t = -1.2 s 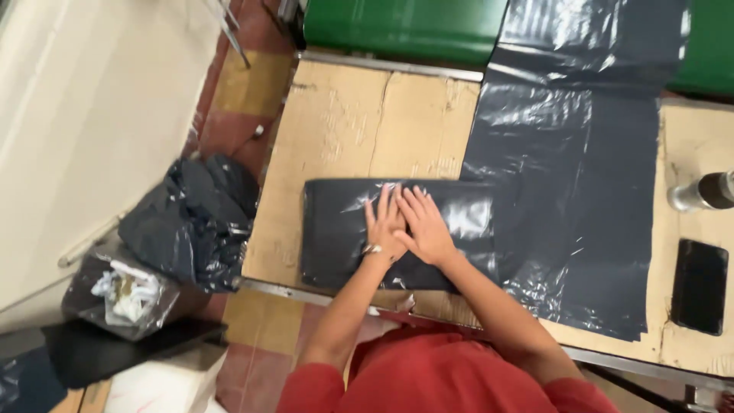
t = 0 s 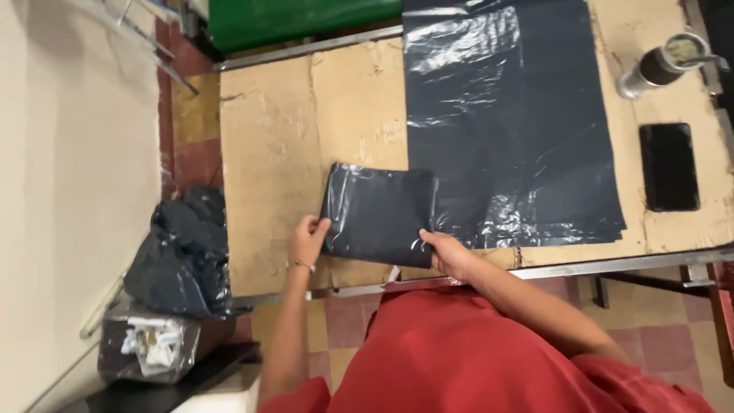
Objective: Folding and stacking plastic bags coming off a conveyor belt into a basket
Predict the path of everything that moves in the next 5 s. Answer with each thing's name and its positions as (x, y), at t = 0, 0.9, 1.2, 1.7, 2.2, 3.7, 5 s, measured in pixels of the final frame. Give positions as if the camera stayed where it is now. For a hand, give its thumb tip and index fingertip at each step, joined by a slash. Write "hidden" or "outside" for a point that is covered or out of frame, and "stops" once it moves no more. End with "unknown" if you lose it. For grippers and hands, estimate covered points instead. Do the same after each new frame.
folded black plastic bags: (380, 215) (309, 207) stops
bunch of black plastic bags: (508, 115) (500, 80) (508, 73) (530, 148) (505, 132) (475, 136) (545, 163)
left hand: (330, 218)/(317, 215) (454, 251)/(446, 212) (455, 232)/(441, 203) (415, 276)/(427, 265) (380, 64)/(382, 54) (354, 116)/(383, 119) (495, 140)/(482, 148)
right hand: (413, 227)/(414, 234) (571, 197)/(597, 203) (613, 142)/(638, 126) outside (680, 42)/(630, 51) (546, 163)/(545, 158) (558, 219)/(546, 218)

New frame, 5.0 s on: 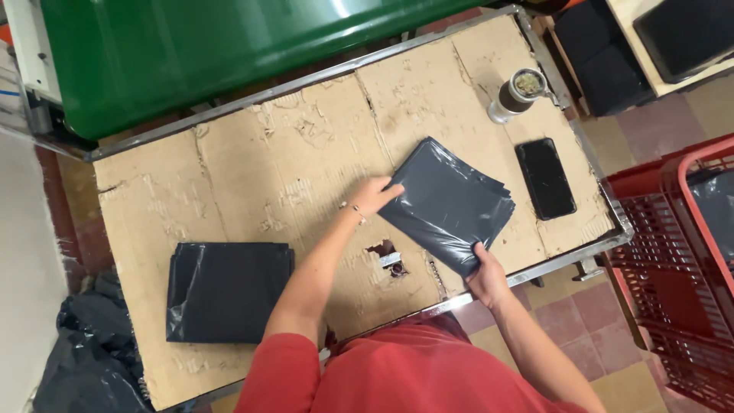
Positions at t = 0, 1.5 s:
bunch of black plastic bags: (447, 204) (241, 280)
left hand: (402, 184)/(393, 191) (189, 278)/(166, 284)
right hand: (477, 241)/(467, 241) (277, 266)/(279, 249)

